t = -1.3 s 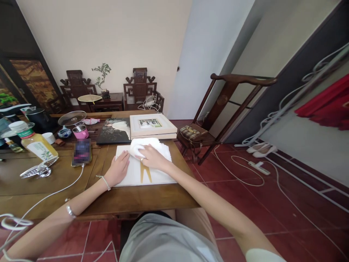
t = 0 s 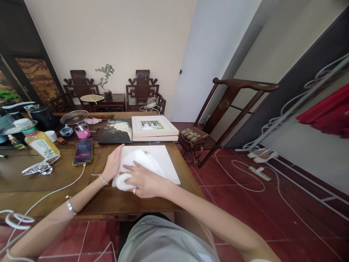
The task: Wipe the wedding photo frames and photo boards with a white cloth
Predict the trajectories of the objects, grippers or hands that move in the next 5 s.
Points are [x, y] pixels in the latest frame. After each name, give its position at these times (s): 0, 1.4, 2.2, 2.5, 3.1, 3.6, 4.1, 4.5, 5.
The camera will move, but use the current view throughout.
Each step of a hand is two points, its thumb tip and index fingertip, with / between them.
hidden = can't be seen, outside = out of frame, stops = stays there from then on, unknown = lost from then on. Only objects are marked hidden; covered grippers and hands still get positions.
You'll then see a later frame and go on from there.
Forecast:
white cloth: [141, 170] [166, 152] [165, 153] [166, 154] [167, 155] [169, 169] [163, 152] [155, 166] [152, 153]
left hand: [120, 148]/[124, 145] [130, 164]/[134, 158] stops
right hand: [134, 188]/[128, 188] [158, 150]/[157, 153] [158, 154]/[158, 156] [160, 156]/[158, 158] [160, 155]/[159, 158] [168, 174]/[165, 170] [155, 149]/[155, 153] [148, 179]/[149, 182] [143, 155]/[144, 158]

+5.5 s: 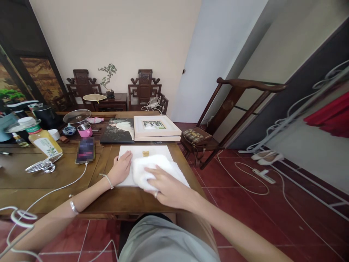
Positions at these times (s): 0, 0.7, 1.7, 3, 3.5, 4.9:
white cloth: [156, 172] [151, 150] [144, 153] [163, 150] [176, 180] [165, 150]
left hand: [129, 162]/[135, 155] [128, 155]/[132, 150] [125, 149]/[129, 147] [134, 164]/[138, 159] stops
right hand: [151, 189]/[147, 190] [142, 157]/[139, 158] [136, 167]/[134, 168] [155, 145]/[155, 149] [172, 189]/[168, 185] [159, 148]/[159, 151]

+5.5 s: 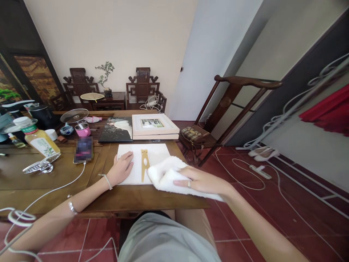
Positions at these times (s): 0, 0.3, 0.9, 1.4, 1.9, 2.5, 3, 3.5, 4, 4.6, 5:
white cloth: [173, 178] [162, 156] [160, 177] [153, 150] [153, 171] [146, 148] [150, 171] [140, 151] [151, 154] [140, 146] [166, 153]
left hand: [132, 163]/[135, 156] [132, 163]/[135, 156] [132, 163]/[135, 157] [128, 159]/[132, 153] [128, 160]/[131, 153] [128, 160]/[132, 152] [127, 161]/[131, 153] [121, 148]/[125, 144] [129, 161]/[133, 153] stops
right hand: [173, 181]/[175, 184] [154, 152]/[155, 157] [157, 194]/[160, 198] [143, 156]/[145, 158] [146, 184]/[146, 185] [136, 149]/[141, 154] [143, 181]/[145, 183] [132, 162]/[131, 164] [139, 158]/[145, 160] [130, 139]/[134, 144] [160, 150]/[162, 155]

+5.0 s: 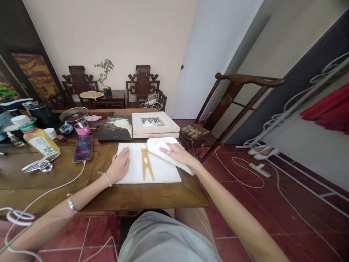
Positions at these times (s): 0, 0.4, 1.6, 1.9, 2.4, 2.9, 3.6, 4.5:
white cloth: [167, 152] [175, 173] [169, 157] [162, 150] [167, 172] [156, 151] [151, 152] [152, 161]
right hand: [161, 148]/[162, 153] [172, 172]/[176, 178] [164, 153]/[164, 157] [156, 144]/[156, 148] [159, 170]/[165, 178] [146, 157]/[150, 161] [144, 158]/[145, 159] [142, 167]/[145, 168]

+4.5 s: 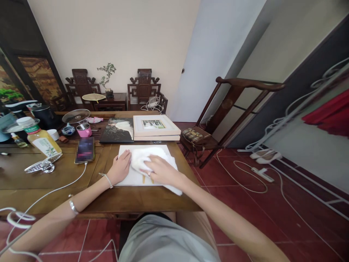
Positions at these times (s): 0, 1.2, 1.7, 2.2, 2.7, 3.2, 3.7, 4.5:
white cloth: [153, 163] [152, 155] [141, 150] [171, 156] [170, 166] [166, 151] [172, 169] [175, 174]
right hand: [143, 169]/[145, 170] [141, 148]/[145, 155] [130, 143]/[135, 148] [164, 152]/[166, 157] [165, 165]/[169, 171] [161, 150]/[162, 153] [170, 170]/[173, 174] [172, 173]/[174, 178]

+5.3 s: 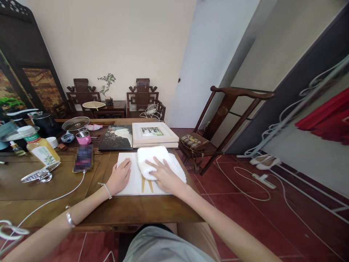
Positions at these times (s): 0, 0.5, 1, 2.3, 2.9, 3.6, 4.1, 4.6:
white cloth: [158, 163] [161, 170] [162, 182] [152, 158] [155, 188] [137, 170] [164, 150] [135, 154]
left hand: [129, 170]/[134, 163] [129, 170]/[133, 163] [129, 170]/[133, 163] [129, 170]/[134, 163] [128, 170]/[133, 163] [118, 155]/[123, 151] [133, 169]/[136, 163] [132, 171]/[136, 166]
right hand: [162, 180]/[147, 177] [170, 189]/[154, 187] [171, 203]/[153, 200] [149, 168]/[139, 165] [157, 208]/[143, 206] [132, 189]/[124, 187] [167, 154]/[167, 158] [135, 159]/[131, 162]

